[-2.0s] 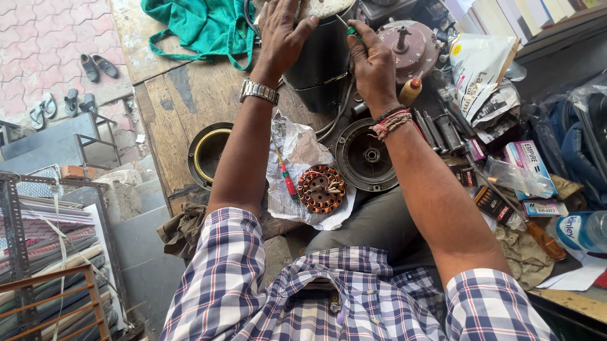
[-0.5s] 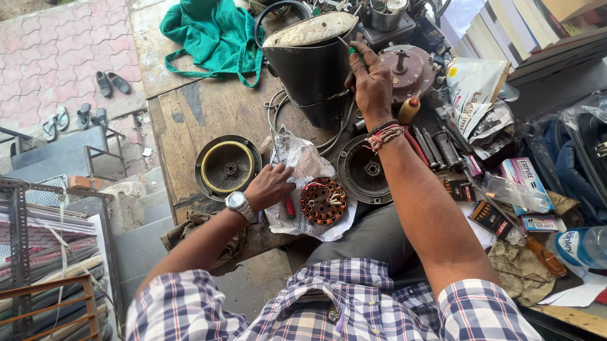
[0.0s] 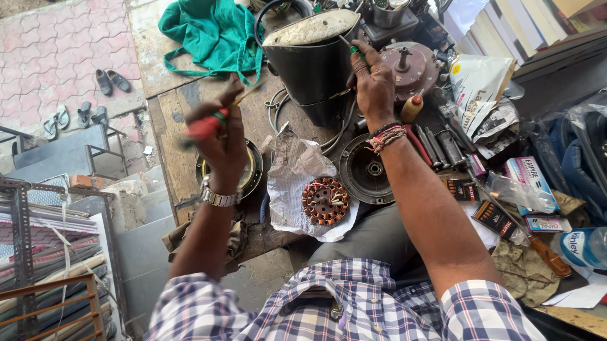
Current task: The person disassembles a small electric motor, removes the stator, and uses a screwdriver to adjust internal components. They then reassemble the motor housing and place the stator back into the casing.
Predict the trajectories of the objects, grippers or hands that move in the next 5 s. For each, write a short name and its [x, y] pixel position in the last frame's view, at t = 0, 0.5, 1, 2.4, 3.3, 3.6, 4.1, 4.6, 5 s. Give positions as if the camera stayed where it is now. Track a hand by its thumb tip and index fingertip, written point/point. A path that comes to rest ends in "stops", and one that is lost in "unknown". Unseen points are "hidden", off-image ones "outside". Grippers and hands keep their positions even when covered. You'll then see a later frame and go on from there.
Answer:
long red-handled screwdriver: [226, 109] [294, 99] [290, 87] [305, 103] [314, 98] [324, 95] [328, 102] [322, 151] [302, 156]
left hand: [238, 112]/[227, 108] [306, 100]/[299, 98] [303, 89]/[298, 86] [319, 106]/[309, 106] [328, 103]/[322, 97] [335, 96]/[329, 90] [339, 102]/[335, 97] [332, 150]/[329, 154] [316, 150]/[327, 144]

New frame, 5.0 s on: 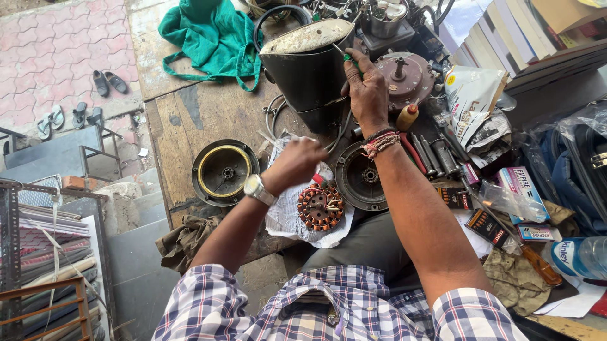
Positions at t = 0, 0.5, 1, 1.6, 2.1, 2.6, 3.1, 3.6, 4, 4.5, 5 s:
long red-handled screwdriver: [299, 162] [288, 167] [283, 158] [253, 109] [279, 86] [293, 118] [299, 115] [279, 110] [263, 93] [276, 119] [299, 173]
small green-handled screwdriver: [346, 57] [348, 55] [347, 55] [347, 54] [346, 54] [346, 54] [352, 49] [340, 49] [334, 49] [340, 49] [344, 56]
left hand: [312, 156]/[324, 150] [325, 69]/[313, 18] [302, 158]/[306, 153] [253, 127]/[236, 118] [292, 93]/[275, 81] [317, 106]/[301, 119] [320, 102]/[309, 117] [299, 92]/[292, 109] [261, 79]/[279, 87] [292, 128]/[285, 128] [332, 144]/[323, 128]
right hand: [345, 62]/[346, 50] [347, 60]/[347, 48] [345, 60]/[346, 47] [347, 60]/[346, 47] [346, 60]/[346, 48] [346, 59]/[345, 46] [350, 55]/[351, 41] [341, 58]/[342, 44] [335, 55]/[334, 43] [339, 54]/[341, 44] [343, 61]/[347, 47]

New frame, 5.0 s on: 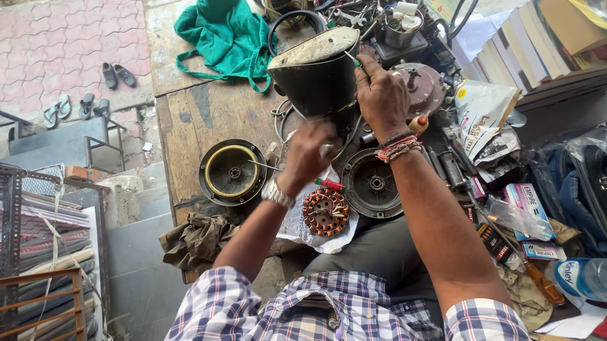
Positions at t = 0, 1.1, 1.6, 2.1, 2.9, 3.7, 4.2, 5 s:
black appliance body with cream base: [319, 80] [324, 81] [333, 83] [337, 88] [357, 115] stops
small green-handled screwdriver: [358, 63] [364, 52] [388, 81] [423, 123] [422, 168] [412, 162] [404, 155] hidden
left hand: [339, 150]/[331, 133] [346, 67]/[335, 34] [364, 85]/[359, 54] [361, 134]/[357, 97] [383, 178]/[390, 147] [381, 179]/[391, 148] [382, 180]/[393, 151] [371, 178]/[381, 152]
right hand: [356, 68]/[361, 55] [357, 53]/[360, 43] [378, 65]/[377, 63] [413, 128]/[425, 118] [418, 166]/[433, 145] [398, 160]/[411, 139] [389, 156]/[398, 130] [385, 157]/[402, 160]

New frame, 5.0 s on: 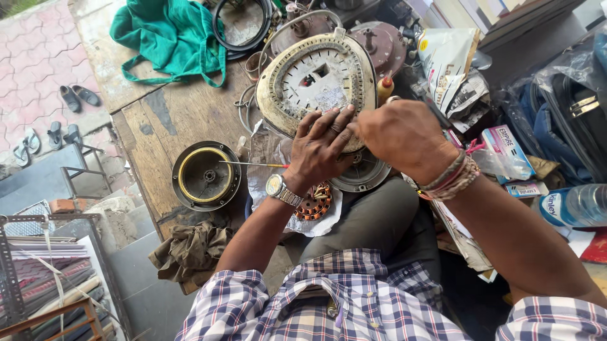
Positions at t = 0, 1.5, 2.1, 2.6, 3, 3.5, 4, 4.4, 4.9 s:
black appliance body with cream base: [318, 89] [309, 88] [309, 88] [311, 91] [311, 89] [311, 89] [312, 89] [296, 84] [269, 78]
small green-handled screwdriver: hidden hidden hidden hidden hidden hidden hidden [402, 150] [397, 186]
left hand: [349, 152]/[353, 124] [340, 146]/[340, 114] [343, 147]/[342, 113] [345, 150]/[345, 117] [342, 148]/[343, 113] [346, 151]/[348, 118] [347, 151]/[347, 117] [339, 136]/[321, 88] [266, 82]/[222, 46]
right hand: [356, 129]/[374, 128] [353, 117]/[351, 108] [356, 115]/[360, 109] [354, 115]/[360, 111] [351, 110]/[351, 102] [351, 112]/[352, 105] [345, 114]/[358, 108] [396, 148]/[401, 140] [397, 185]/[400, 182]

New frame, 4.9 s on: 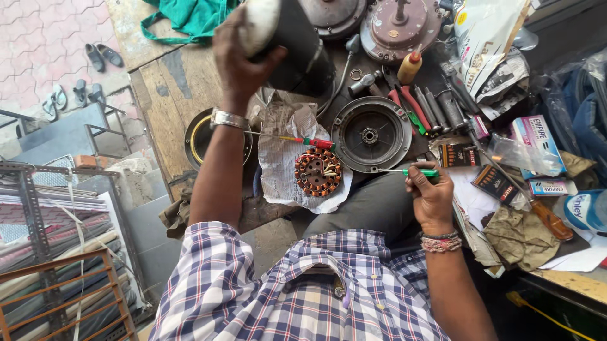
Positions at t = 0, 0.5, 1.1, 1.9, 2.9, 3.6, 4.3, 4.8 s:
black appliance body with cream base: [286, 43] [246, 33] [196, 44] [214, 44] [219, 41] stops
long red-handled screwdriver: [296, 139] [296, 139] [296, 139] [296, 139] [295, 139] [482, 131] [451, 86] [451, 86]
small green-handled screwdriver: [410, 171] [406, 177] [392, 182] [392, 178] [437, 118] [423, 74] stops
left hand: [284, 50]/[242, 6] [199, 6]/outside [140, 49]/[154, 48] [189, 77]/[191, 78] [283, 138]/[290, 136] [335, 171]/[328, 141] [324, 123]/[319, 115] [337, 122]/[334, 112]
right hand: [411, 170]/[414, 167] [411, 175]/[410, 174] [386, 182]/[389, 178] [385, 178]/[389, 174] [434, 126]/[442, 113] [482, 159]/[499, 146] [395, 145]/[421, 123] [412, 133]/[401, 127]

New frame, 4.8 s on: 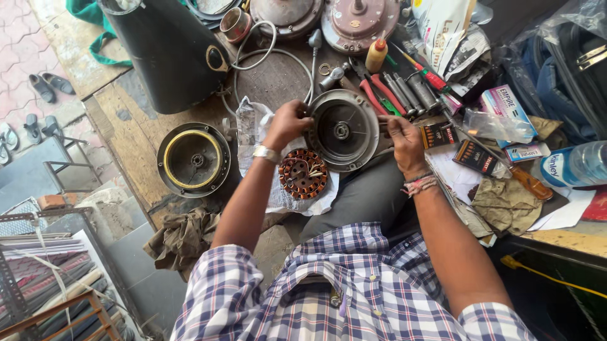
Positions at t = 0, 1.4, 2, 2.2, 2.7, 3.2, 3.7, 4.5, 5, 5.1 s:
round grey metal motor cover: [342, 130] [319, 109] [327, 113] [328, 111] [331, 112] [336, 111] [335, 110] [260, 105] stops
copper-wound stator: [303, 174] [303, 174] [303, 174] [303, 174] [303, 175] [302, 175] [305, 173] [306, 170] [329, 114] [328, 113]
wooden-handled ball-peen hammer: [356, 93] [379, 102] [494, 130] [478, 132] [493, 133] stops
left hand: [314, 120]/[309, 110] [292, 112]/[286, 104] [301, 112]/[294, 105] [299, 114]/[294, 102] [289, 193]/[286, 173] [300, 188]/[273, 175] [308, 177]/[300, 169] [310, 170]/[305, 163] [337, 110]/[330, 104] [336, 108]/[330, 100]
right hand: [389, 119]/[378, 115] [386, 120]/[388, 105] [489, 147]/[505, 131] [462, 141]/[477, 124] [357, 124]/[376, 114] [365, 117]/[382, 104] [345, 148]/[362, 117] [359, 114]/[362, 96] [367, 108]/[369, 101] [363, 110]/[366, 102]

